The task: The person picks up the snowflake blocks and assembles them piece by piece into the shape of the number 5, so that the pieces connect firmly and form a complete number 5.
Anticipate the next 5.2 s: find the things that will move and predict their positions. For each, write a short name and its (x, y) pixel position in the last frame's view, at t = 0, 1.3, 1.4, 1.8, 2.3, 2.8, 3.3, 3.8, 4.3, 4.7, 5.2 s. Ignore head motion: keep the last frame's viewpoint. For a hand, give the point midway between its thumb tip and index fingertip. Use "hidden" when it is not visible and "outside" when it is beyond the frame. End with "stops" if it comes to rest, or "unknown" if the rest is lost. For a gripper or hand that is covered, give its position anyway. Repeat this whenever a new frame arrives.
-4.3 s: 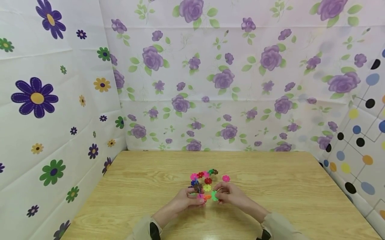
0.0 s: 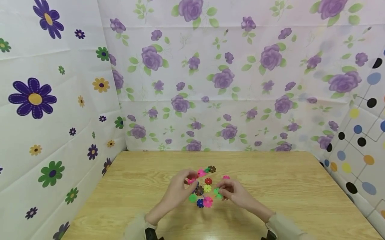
multicolored snowflake block assembly: (199, 190) (203, 208) (201, 205) (196, 198) (194, 198) (198, 203) stops
light green snowflake block: (218, 193) (213, 188) (210, 185) (203, 177) (202, 178) (205, 182) (207, 185) (209, 183) stops
pink snowflake block: (226, 177) (226, 177) (226, 177) (226, 177) (226, 178) (227, 179) (225, 180) (222, 177) (216, 176) (214, 178) (213, 176)
left hand: (197, 177) (208, 186) (206, 184) (199, 178) (197, 178) (201, 180) (204, 181) (206, 178) stops
right hand: (214, 187) (207, 178) (210, 176) (218, 171) (222, 176) (224, 178) (221, 176) (219, 172) (214, 172) (212, 174) (210, 174)

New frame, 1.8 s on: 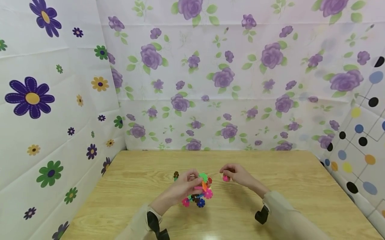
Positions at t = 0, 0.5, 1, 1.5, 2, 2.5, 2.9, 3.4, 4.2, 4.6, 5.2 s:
multicolored snowflake block assembly: (196, 198) (194, 198) (198, 203) (201, 205) (201, 203) (202, 205) (201, 205) (200, 205) (201, 206) (205, 207) (198, 190)
light green snowflake block: (203, 177) (202, 178) (205, 182) (207, 185) (209, 183) (211, 185) (213, 186) (211, 184) (206, 183) (206, 182) (194, 174)
pink snowflake block: (226, 178) (226, 178) (227, 178) (225, 180) (222, 176) (216, 176) (214, 178) (213, 177) (208, 175) (206, 173) (192, 164)
left hand: (199, 178) (196, 178) (201, 180) (204, 181) (205, 178) (207, 180) (208, 181) (207, 179) (204, 173) (204, 171) (191, 163)
right hand: (218, 171) (222, 175) (224, 177) (221, 175) (219, 172) (214, 172) (212, 174) (210, 174) (206, 171) (203, 169) (207, 166)

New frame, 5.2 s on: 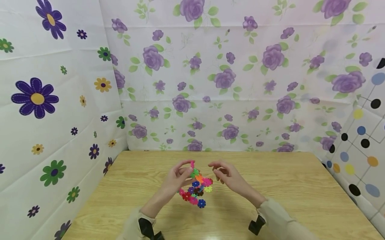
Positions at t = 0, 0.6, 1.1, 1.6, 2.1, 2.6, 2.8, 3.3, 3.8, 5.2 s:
multicolored snowflake block assembly: (199, 191) (188, 179) (188, 179) (194, 184) (201, 194) (204, 200) (202, 203) (199, 212) (198, 213) (203, 199)
light green snowflake block: (195, 174) (178, 164) (177, 165) (183, 167) (193, 175) (200, 179) (201, 181) (205, 189) (207, 192) (202, 178)
pink snowflake block: (192, 165) (174, 157) (172, 158) (178, 160) (191, 165) (200, 169) (202, 171) (208, 179) (210, 181) (202, 170)
blue snowflake block: (202, 203) (202, 203) (202, 203) (204, 204) (211, 194) (216, 180) (216, 176) (214, 171) (212, 174) (202, 162)
left hand: (191, 163) (174, 156) (173, 157) (179, 159) (190, 164) (199, 167) (201, 169) (206, 176) (208, 178) (202, 168)
right hand: (208, 167) (205, 193) (199, 200) (201, 201) (208, 189) (212, 176) (213, 172) (211, 166) (209, 169) (211, 167)

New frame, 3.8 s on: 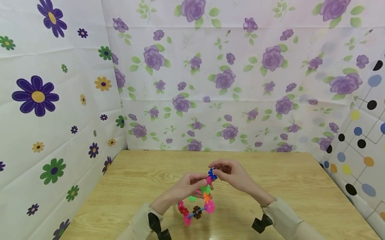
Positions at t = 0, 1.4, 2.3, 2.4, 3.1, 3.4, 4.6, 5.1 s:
multicolored snowflake block assembly: (197, 212) (203, 198) (205, 184) (203, 185) (200, 191) (203, 192) (201, 195) (202, 197)
light green snowflake block: (206, 191) (202, 178) (198, 165) (197, 166) (195, 170) (196, 172) (196, 175) (198, 178)
pink snowflake block: (209, 181) (202, 170) (196, 158) (195, 158) (193, 163) (194, 166) (195, 169) (197, 171)
blue snowflake block: (212, 173) (202, 162) (194, 150) (193, 151) (192, 156) (194, 158) (195, 161) (197, 163)
yellow snowflake block: (207, 189) (207, 189) (207, 189) (207, 189) (207, 189) (209, 188) (212, 182) (214, 173)
left hand: (208, 177) (202, 167) (196, 156) (194, 156) (191, 158) (191, 158) (195, 162) (197, 162)
right hand: (209, 168) (211, 166) (209, 191) (208, 191) (205, 184) (204, 184) (209, 177) (210, 168)

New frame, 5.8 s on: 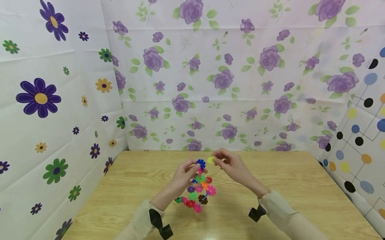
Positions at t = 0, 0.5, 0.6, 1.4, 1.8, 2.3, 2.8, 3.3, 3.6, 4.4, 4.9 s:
light green snowflake block: (201, 179) (202, 180) (201, 180) (202, 180) (202, 181) (201, 182) (198, 180) (196, 179) stops
pink snowflake block: (200, 171) (202, 173) (202, 173) (202, 174) (203, 174) (202, 175) (198, 173) (195, 172) stops
blue snowflake block: (201, 164) (202, 165) (203, 165) (204, 166) (204, 166) (202, 167) (198, 165) (194, 163) stops
yellow snowflake block: (211, 161) (209, 159) (209, 159) (209, 162) (209, 162) (207, 162) (204, 160) (200, 158) stops
right hand: (210, 157) (208, 157) (207, 158) (208, 161) (207, 162) (206, 160) (209, 160) (209, 171) (210, 175) (205, 177) (206, 180)

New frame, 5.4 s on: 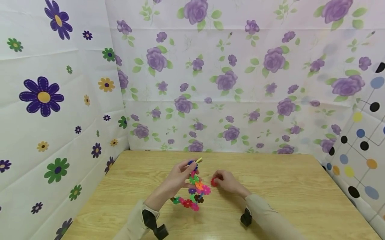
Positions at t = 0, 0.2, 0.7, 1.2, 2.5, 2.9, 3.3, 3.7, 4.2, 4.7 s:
light green snowflake block: (194, 180) (194, 180) (195, 180) (195, 181) (196, 182) (197, 183) (197, 184) (197, 185) stops
blue snowflake block: (193, 165) (193, 165) (194, 165) (194, 166) (195, 167) (196, 168) (197, 168) (197, 170) (198, 172) (200, 173)
yellow snowflake block: (199, 160) (199, 160) (200, 160) (201, 162) (202, 163) (204, 165) (204, 166) (206, 168) (206, 170) (208, 173)
red snowflake block: (214, 182) (215, 181) (218, 179) (219, 177) (215, 173) (214, 171) (213, 167) (214, 167) (214, 170) (214, 172)
left hand: (196, 161) (196, 161) (197, 161) (197, 162) (198, 163) (200, 165) (201, 166) (202, 168) (203, 171) (204, 172)
right hand: (211, 178) (213, 176) (214, 174) (215, 173) (212, 167) (212, 166) (212, 163) (212, 162) (211, 164) (211, 166)

